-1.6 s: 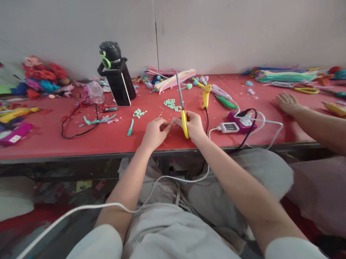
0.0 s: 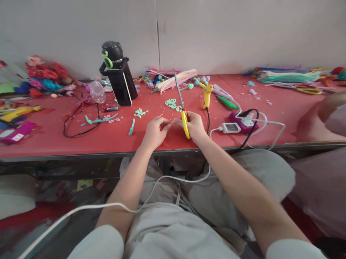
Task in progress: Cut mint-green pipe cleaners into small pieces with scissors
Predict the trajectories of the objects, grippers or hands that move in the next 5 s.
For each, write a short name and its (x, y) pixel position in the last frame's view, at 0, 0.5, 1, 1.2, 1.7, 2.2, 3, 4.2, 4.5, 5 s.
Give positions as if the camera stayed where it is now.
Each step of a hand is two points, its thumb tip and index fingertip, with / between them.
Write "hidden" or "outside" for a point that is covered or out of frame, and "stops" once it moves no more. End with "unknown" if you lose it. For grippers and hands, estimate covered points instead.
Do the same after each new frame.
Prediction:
yellow-handled scissors: (183, 108) (181, 108) (180, 108) (180, 109) (183, 114) (183, 125) stops
short mint-green pipe cleaner piece: (172, 122) (172, 122) (171, 122) (171, 121) (163, 120) (153, 117) (156, 119) stops
left hand: (135, 119)/(136, 120) (136, 119)/(135, 121) (136, 118)/(135, 120) (136, 118)/(135, 120) (124, 114)/(124, 120) (114, 111)/(115, 118) stops
right hand: (137, 115)/(148, 116) (136, 116)/(147, 116) (136, 117)/(148, 117) (135, 118)/(147, 117) (141, 118)/(158, 119) (144, 130)/(160, 127) stops

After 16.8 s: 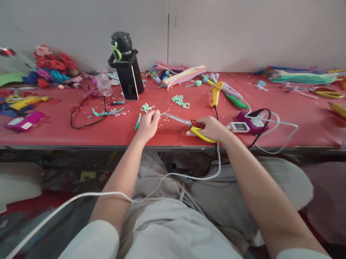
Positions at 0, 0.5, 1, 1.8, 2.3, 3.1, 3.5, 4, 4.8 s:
yellow-handled scissors: (190, 123) (191, 123) (190, 122) (191, 123) (191, 124) (190, 123) (191, 123) (190, 124) (203, 114)
left hand: (125, 104)/(120, 116) (126, 104)/(121, 116) (127, 104)/(122, 115) (125, 104)/(121, 116) (123, 105)/(121, 116) (125, 105)/(121, 117) (125, 105)/(122, 117) (125, 104)/(122, 116) (112, 93)/(111, 103)
right hand: (150, 128)/(167, 126) (149, 128)/(167, 125) (150, 128)/(167, 126) (150, 128)/(167, 126) (150, 129)/(167, 125) (149, 129)/(168, 126) (149, 127)/(168, 125) (149, 128)/(168, 125) (153, 115)/(169, 119)

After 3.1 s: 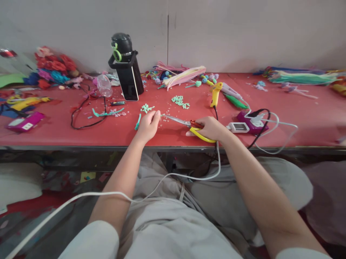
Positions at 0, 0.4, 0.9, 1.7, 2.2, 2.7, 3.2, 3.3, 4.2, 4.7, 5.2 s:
yellow-handled scissors: (190, 124) (190, 123) (190, 124) (202, 114) (207, 112) (206, 114) (205, 114) (205, 114) (205, 115) (203, 108) (202, 108)
short mint-green pipe cleaner piece: hidden hidden hidden hidden hidden hidden (183, 99) (183, 97) (182, 96) (188, 121) (192, 123)
left hand: (124, 105)/(121, 117) (125, 105)/(121, 117) (125, 105)/(122, 117) (112, 94)/(111, 104) (131, 93)/(132, 96) (144, 96)/(146, 97) (141, 92)/(144, 91) (141, 92)/(146, 91) (143, 89)/(146, 87) (147, 115)/(148, 100) (150, 116)/(152, 101)
right hand: (149, 129)/(167, 126) (149, 128)/(168, 125) (149, 128)/(168, 125) (153, 115)/(169, 119) (156, 113)/(171, 118) (156, 112)/(171, 117) (155, 113)/(171, 117) (156, 113)/(171, 117) (155, 113)/(171, 117) (150, 112)/(162, 113) (148, 115)/(158, 114)

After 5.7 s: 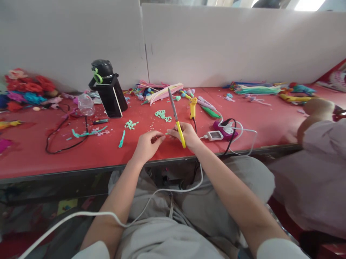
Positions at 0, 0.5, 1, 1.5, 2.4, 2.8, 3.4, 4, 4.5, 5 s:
yellow-handled scissors: (177, 119) (174, 121) (172, 122) (177, 126) (172, 136) stops
short mint-green pipe cleaner piece: (165, 135) (165, 135) (164, 135) (146, 129) stops
left hand: (130, 132)/(130, 133) (130, 132)/(130, 133) (129, 131)/(130, 134) (109, 126)/(109, 131) stops
right hand: (131, 127)/(142, 126) (128, 129)/(140, 128) (126, 130)/(140, 129) (135, 130)/(152, 130) (135, 142)/(150, 138) stops

